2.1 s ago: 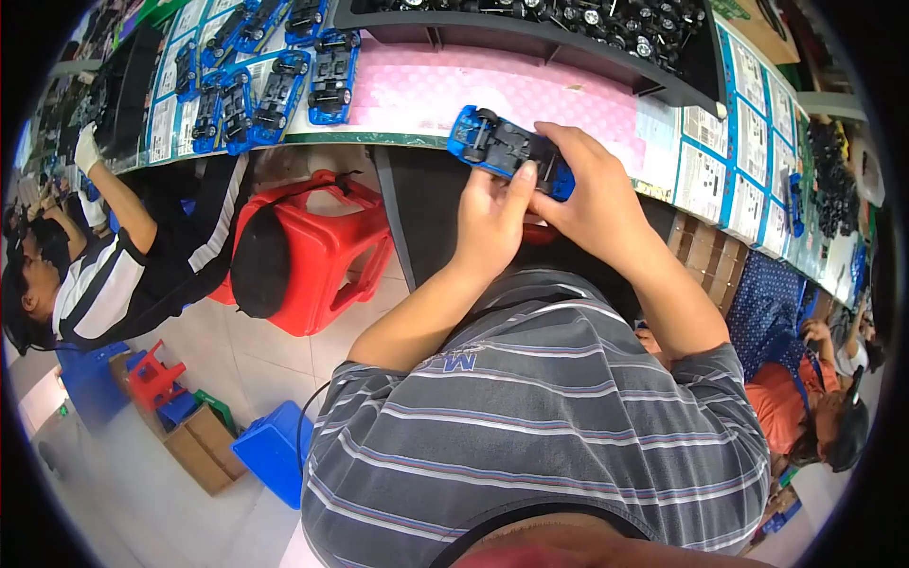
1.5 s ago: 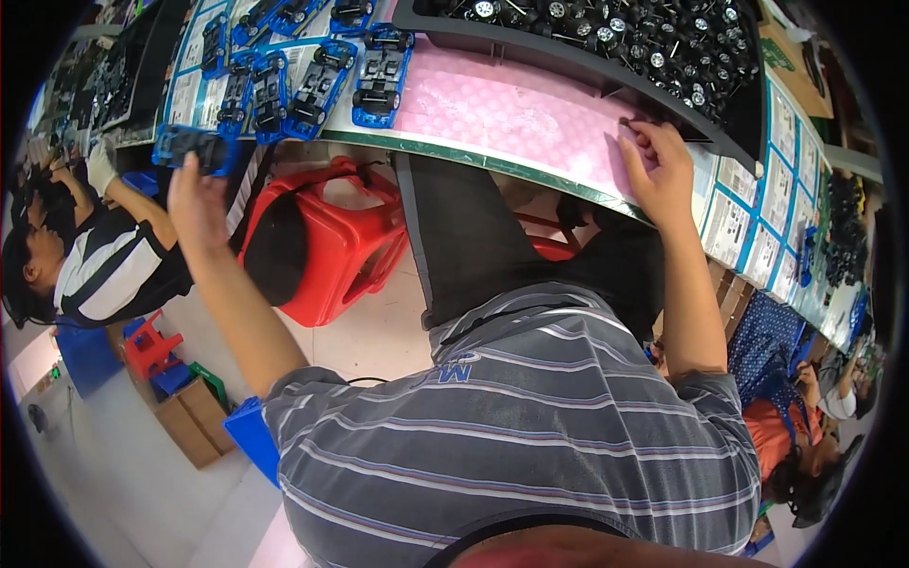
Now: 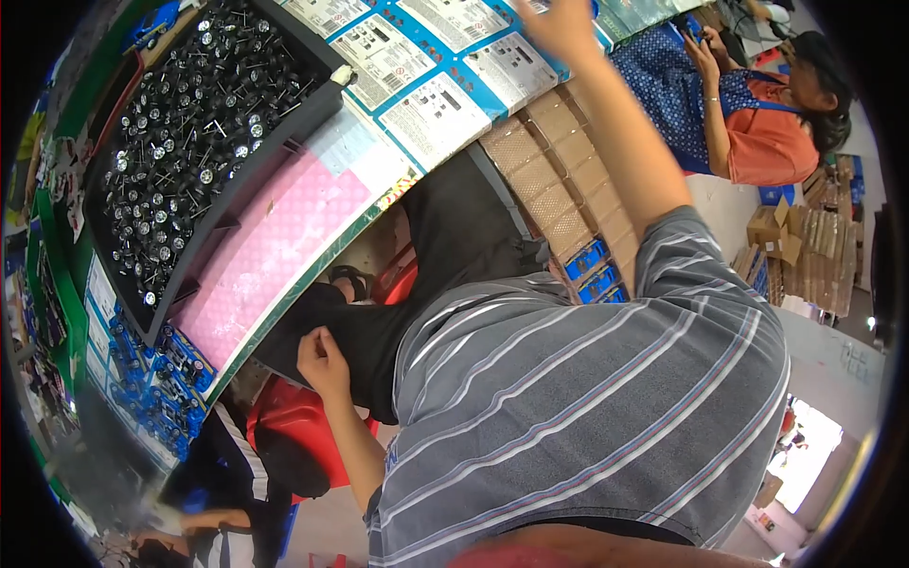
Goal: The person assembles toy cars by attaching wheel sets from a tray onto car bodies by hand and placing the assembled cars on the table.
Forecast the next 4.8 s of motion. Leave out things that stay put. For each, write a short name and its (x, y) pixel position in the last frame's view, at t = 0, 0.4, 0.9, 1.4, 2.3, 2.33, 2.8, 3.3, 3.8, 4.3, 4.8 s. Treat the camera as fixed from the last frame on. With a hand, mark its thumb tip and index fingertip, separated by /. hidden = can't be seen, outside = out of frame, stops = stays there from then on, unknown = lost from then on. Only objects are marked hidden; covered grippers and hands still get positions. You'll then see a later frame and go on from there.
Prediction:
blue toy car: (537, 6) (499, 64) (343, 273) (321, 283) (315, 318) (314, 319) (307, 323) (303, 325) (314, 314) (313, 310) (293, 345)
black wheel set on axle: hidden hidden hidden hidden hidden hidden hidden hidden (273, 227) (287, 343) (287, 349)
left hand: (329, 330)/(329, 329) (391, 262)/(382, 243) (353, 274)/(327, 245) (328, 278)/(315, 257) (334, 297)/(311, 272) (334, 299)/(310, 274) (321, 312)/(300, 280) (320, 307)/(301, 285) (336, 294)/(313, 273) (358, 301)/(328, 280) (347, 312)/(302, 286)
right hand: (515, 7)/outside (504, 96)/(517, 62) (235, 91)/(252, 77) (246, 109)/(248, 100) (373, 295)/(326, 263) (373, 295)/(326, 263) (249, 124)/(249, 102) (265, 99)/(259, 87) (288, 231)/(270, 210) (312, 342)/(266, 325) (309, 358)/(267, 332)

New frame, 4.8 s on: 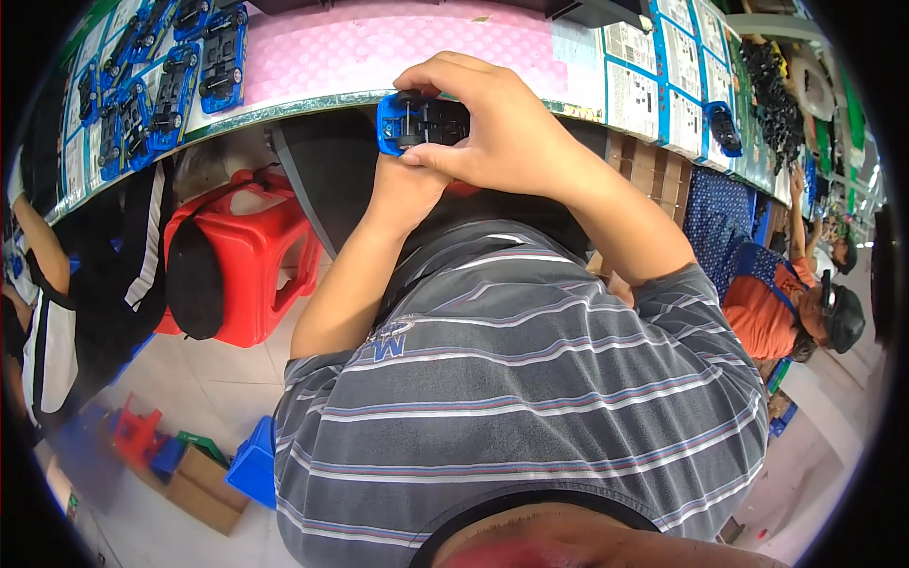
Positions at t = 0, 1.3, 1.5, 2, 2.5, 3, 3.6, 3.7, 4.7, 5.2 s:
blue toy car: (432, 122) (305, 166) (170, 196) (95, 162) hidden hidden hidden hidden hidden hidden
blue toy car: (723, 128) (723, 128) (723, 128) (723, 128) (723, 128) (729, 131) (567, 106) (551, 106) (506, 112) (494, 121)
black wheel set on axle: hidden (344, 175) (198, 196) hidden hidden hidden hidden hidden hidden hidden
black wheel set on axle: (409, 121) (268, 159) (137, 199) hidden hidden hidden hidden hidden hidden hidden
left hand: (474, 150)/(441, 93) (301, 162)/(282, 134) (153, 191)/(149, 186) (88, 153)/(88, 156) (93, 176)/(85, 181) (358, 99)/(354, 95) (537, 100)/(530, 92) (526, 100)/(520, 91) (519, 117)/(513, 103) (507, 127)/(502, 105)
right hand: (420, 151)/(411, 86) (554, 40)/(557, 30) (552, 43)/(554, 33) (548, 45)/(549, 37) (681, 88)/(696, 76) (718, 132)/(734, 114) (565, 150)/(592, 87) (565, 141)/(578, 87) (538, 136)/(511, 116) (526, 136)/(503, 120)

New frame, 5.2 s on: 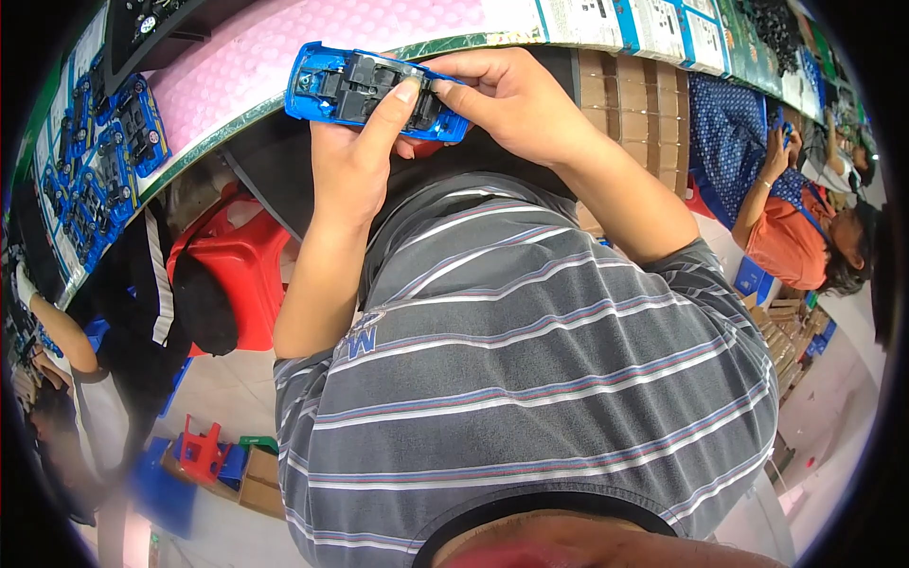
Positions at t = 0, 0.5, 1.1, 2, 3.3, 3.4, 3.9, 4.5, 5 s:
blue toy car: (376, 92) (382, 99) (377, 96) (377, 101) (363, 56) (369, 52) (349, 68) (350, 72) (339, 81)
black wheel set on axle: hidden hidden hidden hidden hidden hidden outside (396, 61) (381, 76)
left hand: (404, 89)/(400, 64) (408, 89)/(407, 73) (407, 77)/(405, 83) (402, 93)/(400, 85) (368, 45)/(380, 43) (374, 41)/(385, 41) (344, 56)/(366, 52) (338, 56)/(363, 52) (331, 70)/(354, 62)
right hand: (437, 89)/(409, 79) (461, 101)/(441, 71) (459, 111)/(446, 103) (441, 106)/(442, 97) outside outside outside (420, 96)/(410, 67) outside

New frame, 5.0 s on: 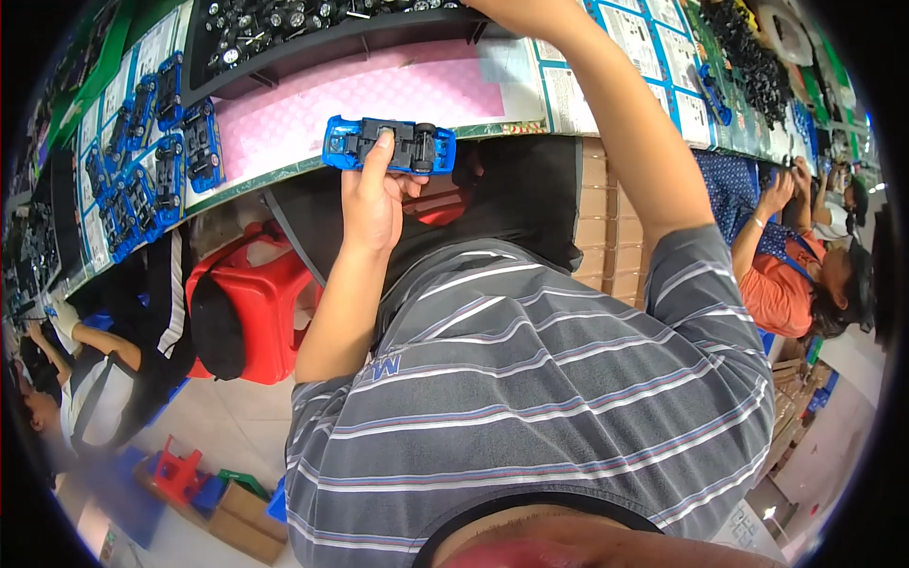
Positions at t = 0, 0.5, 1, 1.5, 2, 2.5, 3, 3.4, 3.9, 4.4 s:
blue toy car: (389, 146) (392, 143) (397, 136) (189, 232) (103, 263) hidden hidden hidden hidden hidden
blue toy car: (714, 94) (714, 94) (714, 94) (714, 94) (714, 94) (717, 97) (566, 120) (434, 136) (403, 121) (439, 115)
black wheel set on axle: (423, 148) (427, 142) (305, 186) (216, 231) hidden hidden hidden hidden hidden hidden
black wheel set on axle: hidden hidden (378, 137) (161, 236) hidden hidden hidden hidden hidden hidden
black wheel set on axle: hidden hidden hidden hidden hidden hidden hidden hidden (491, 18) (465, 121)
left hand: (385, 135)/(403, 132) (399, 136)/(407, 133) (428, 166)/(430, 157) (178, 238)/(169, 220) (94, 264)/(99, 260) (95, 241)/(89, 250) (514, 153)/(507, 117) (430, 141)/(435, 115) (399, 123)/(405, 100) (440, 116)/(428, 90)
right hand: outside outside (389, 168)/(381, 108) (470, 70)/(475, 65) (454, 75)/(457, 70) (716, 109)/(735, 89) (570, 173)/(576, 110) outside (504, 11)/outside (464, 164)/(473, 80)

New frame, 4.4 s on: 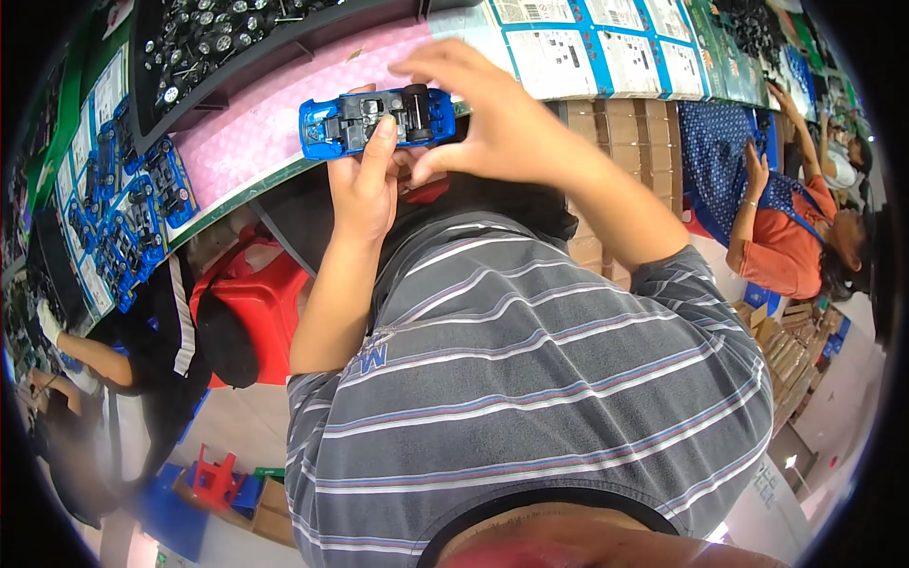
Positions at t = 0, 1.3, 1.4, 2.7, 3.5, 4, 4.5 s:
blue toy car: (376, 121) (366, 162) (365, 163) (351, 164) (354, 150) (263, 217) (119, 319)
black wheel set on axle: (416, 112) (409, 150) (408, 150) (389, 151) (347, 179) (321, 197) hidden
black wheel set on axle: hidden hidden hidden hidden (330, 155) (245, 206) hidden
left hand: (386, 115)/(372, 86) (385, 153)/(367, 116) (387, 154)/(368, 118) (364, 157)/(365, 134) (402, 168)/(397, 149) (273, 215)/(278, 181) (111, 328)/(117, 315)
right hand: (418, 164)/(408, 73) (430, 146)/(403, 133) (430, 145)/(402, 132) outside (349, 182)/(331, 132) (452, 72)/(457, 56) (557, 41)/(561, 41)

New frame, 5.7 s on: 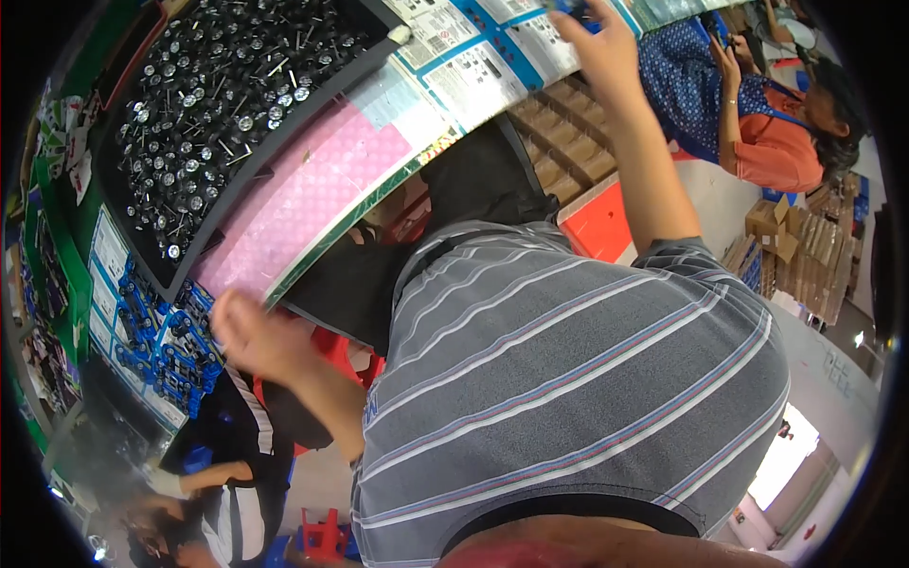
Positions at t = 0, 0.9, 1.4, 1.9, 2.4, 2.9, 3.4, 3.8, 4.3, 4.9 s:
blue toy car: (575, 14) (329, 226) (326, 207) (322, 221) (326, 229) (333, 209) (331, 238) (272, 310) (261, 331) (282, 314)
black wheel set on axle: hidden hidden (367, 195) (364, 203) (366, 211) (342, 240) (321, 267) (306, 287) (294, 301) (318, 288)
black wheel set on axle: hidden hidden hidden hidden hidden (316, 224) (310, 242) (252, 313) (246, 331) (268, 313)
left hand: (235, 308)/(233, 297) (316, 228)/(302, 194) (319, 202)/(313, 190) (316, 217)/(313, 205) (332, 222)/(317, 214) (364, 216)/(334, 198) (353, 231)/(333, 215) (272, 312)/(239, 303) (261, 330)/(226, 324) (288, 326)/(242, 307)
right hand: (547, 19)/outside (317, 25)/(299, 25) (382, 219)/(354, 175) (330, 55)/(321, 36) (304, 107)/(289, 85) (332, 245)/(312, 191) (331, 242)/(304, 193) (379, 107)/(384, 101) (374, 106)/(379, 99) (326, 318)/(291, 271)

